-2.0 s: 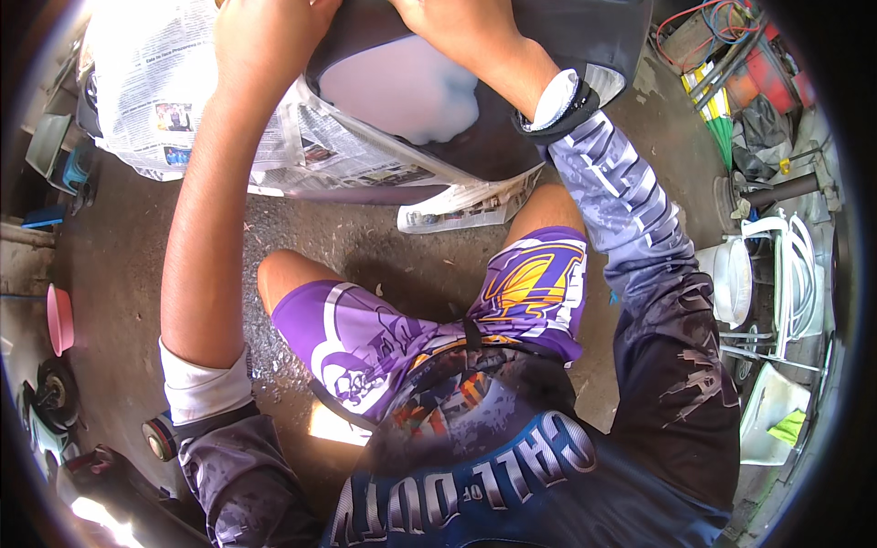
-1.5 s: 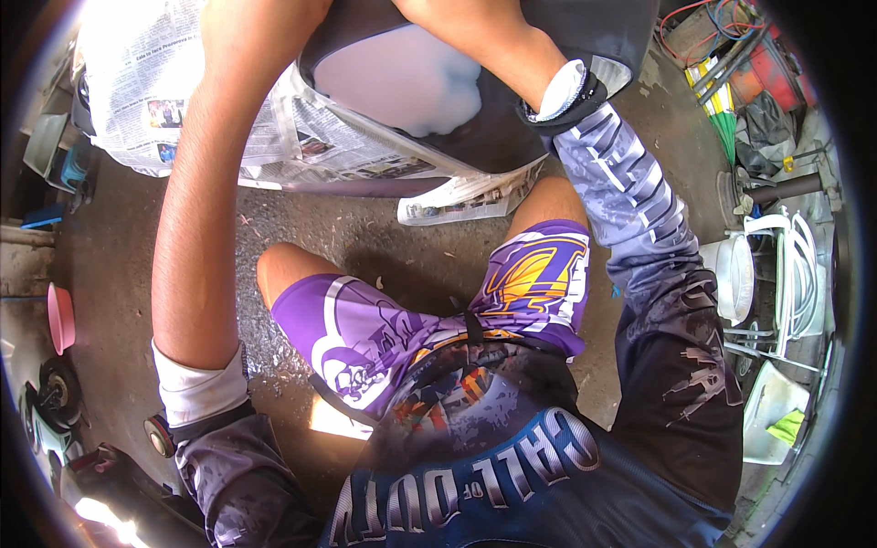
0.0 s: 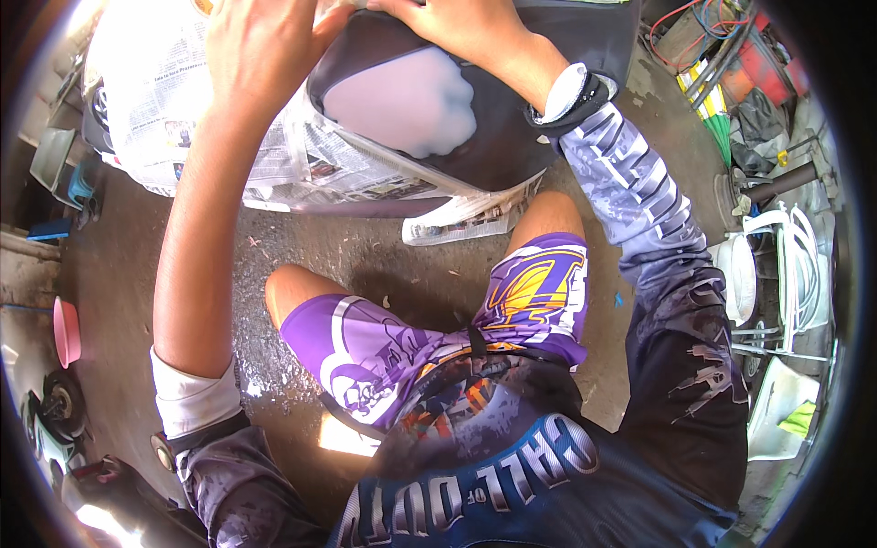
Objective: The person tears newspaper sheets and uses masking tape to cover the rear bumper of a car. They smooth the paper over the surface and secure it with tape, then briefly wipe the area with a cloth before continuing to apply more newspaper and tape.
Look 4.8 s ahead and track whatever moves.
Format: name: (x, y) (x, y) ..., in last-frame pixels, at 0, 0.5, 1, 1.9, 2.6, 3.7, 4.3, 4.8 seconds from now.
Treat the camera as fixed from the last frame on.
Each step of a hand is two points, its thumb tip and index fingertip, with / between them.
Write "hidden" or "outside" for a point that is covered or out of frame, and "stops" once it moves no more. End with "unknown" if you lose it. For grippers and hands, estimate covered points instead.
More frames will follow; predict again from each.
masking tape roll: (203, 5) hidden hidden (184, 2) (181, 27) (284, 287) (371, 326) hidden
left hand: (329, 10)/outside (328, 3)/outside (328, 9)/outside (311, 13)/outside (305, 4)/outside (322, 298)/(326, 271) (412, 369)/(426, 352) unknown
right hand: outside outside outside outside outside (538, 271)/(561, 239) (544, 372)/(548, 380) (667, 527)/(635, 519)

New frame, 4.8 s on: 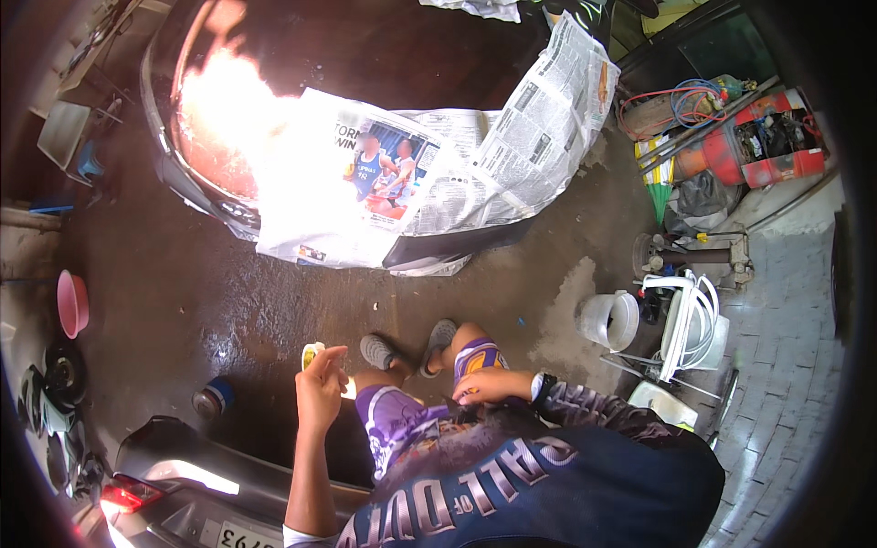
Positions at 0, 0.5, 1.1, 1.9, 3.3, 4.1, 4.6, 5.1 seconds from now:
masking tape roll: (312, 356) (336, 369) (427, 390) (487, 319) (581, 388) (625, 401) (640, 405) (661, 400)
left hand: (336, 364)/(345, 354) (359, 367)/(354, 345) (449, 370)/(424, 363) (436, 301)/(441, 306) (443, 278)/(438, 281) (574, 375)/(570, 374) (632, 379)/(625, 380) (639, 377)/(637, 373)
right hand: (462, 400)/(457, 400) (489, 366)/(486, 363) (513, 272)/(510, 270) (494, 324)/(481, 319) (590, 377)/(596, 369) (632, 412)/(634, 414) (652, 407)/(646, 408) (675, 428)/(675, 431)

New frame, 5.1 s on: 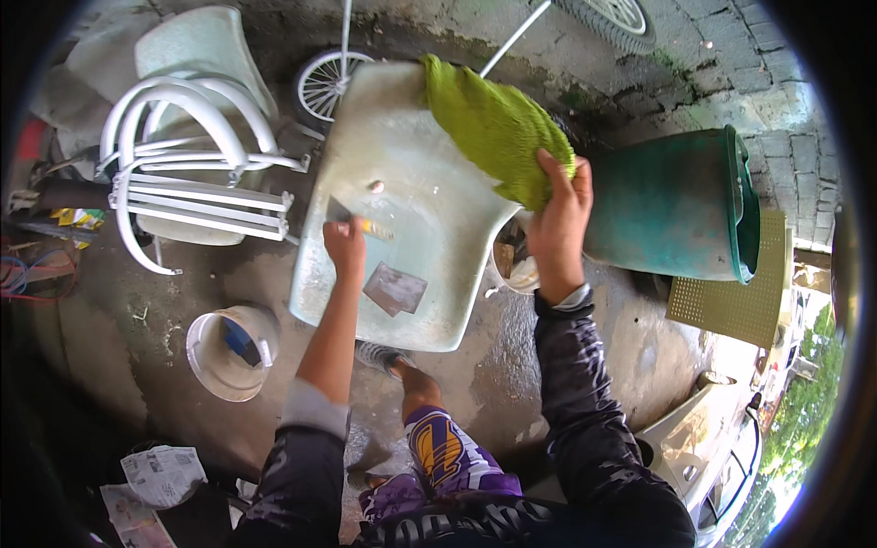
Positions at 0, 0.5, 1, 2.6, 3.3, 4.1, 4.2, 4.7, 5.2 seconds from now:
masking tape roll: (384, 301) (285, 520) hidden hidden hidden hidden hidden hidden hidden
lime green microfiber cloth: (496, 130) outside outside outside outside (261, 547) (259, 546) stops
putty knife with yellow handle: (358, 222) outside hidden hidden hidden hidden hidden hidden hidden
left hand: (356, 215)/(347, 214) (448, 536)/(380, 544) outside outside outside outside outside outside outside

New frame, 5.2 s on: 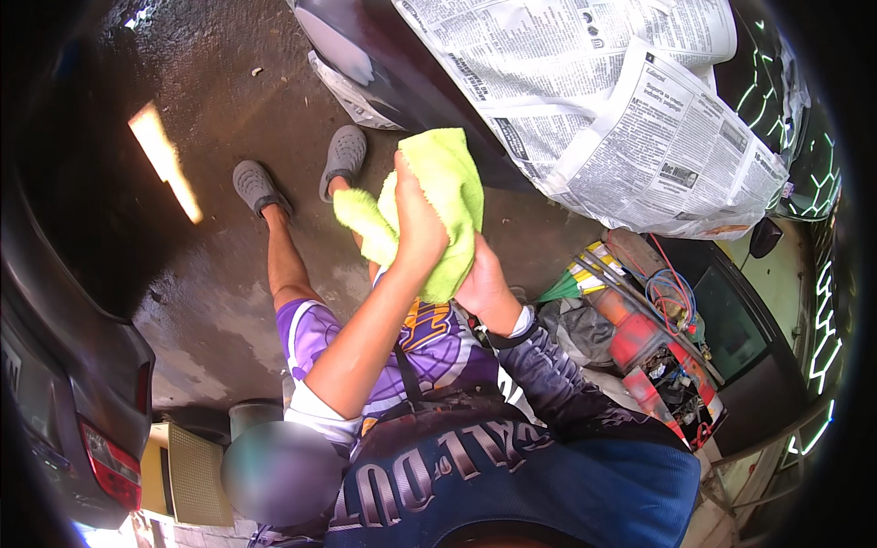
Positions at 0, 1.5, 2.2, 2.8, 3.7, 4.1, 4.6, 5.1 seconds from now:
masking tape roll: hidden hidden (323, 498) (264, 455) (364, 439) (371, 433) (382, 421) (290, 450)
lime green microfiber cloth: (436, 208) (336, 337) (330, 442) (386, 457) (364, 464) stops
putty knife with yellow handle: hidden (266, 463) (361, 516) (401, 489) (359, 379) (354, 384) hidden hidden
left hand: (398, 155)/(438, 148) (296, 444)/(264, 434) (352, 505)/(343, 499) (398, 483)/(396, 483) (351, 377)/(351, 372) (336, 388)/(335, 385) (324, 395)/(315, 384) (298, 450)/(294, 441)
right hand: (468, 223)/(434, 211) (357, 439)/(342, 411) (350, 496)/(339, 486) (279, 450)/(272, 439) (362, 440)/(345, 436) (408, 412)/(404, 399) (380, 431)/(367, 413) (297, 472)/(272, 441)

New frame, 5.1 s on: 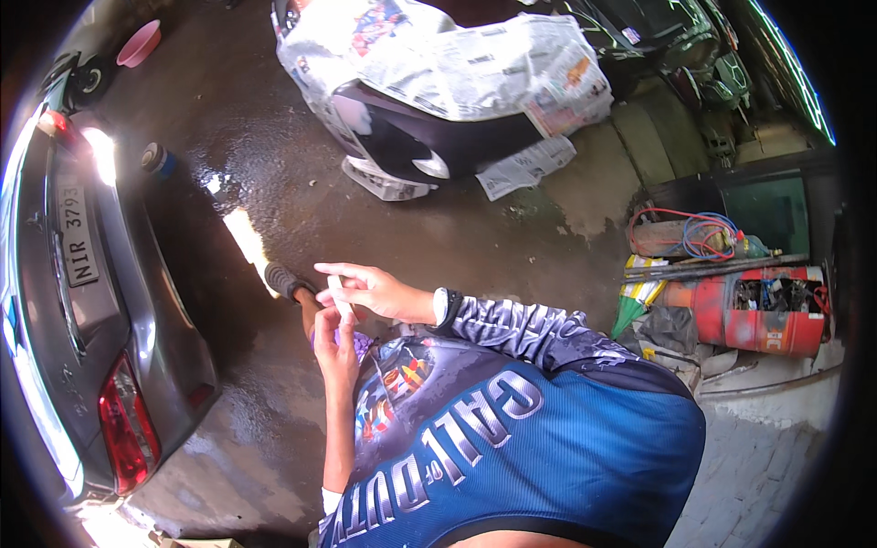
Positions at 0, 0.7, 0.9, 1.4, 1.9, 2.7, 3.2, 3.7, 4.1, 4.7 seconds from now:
masking tape roll: (338, 295) (150, 160) hidden hidden hidden (107, 88) hidden hidden hidden hidden
left hand: (348, 316)/(346, 311) (142, 150)/(147, 143) (159, 142)/(164, 142) (142, 119)/(147, 120) (161, 58)/(167, 57) (101, 74)/(101, 74) unknown
right hand: (338, 295)/(323, 272) (218, 184)/(223, 198) (224, 110)/(225, 120) (272, 77)/(276, 79) (206, 59)/(209, 61) (136, 41)/(136, 48) (92, 99)/(93, 102) unknown

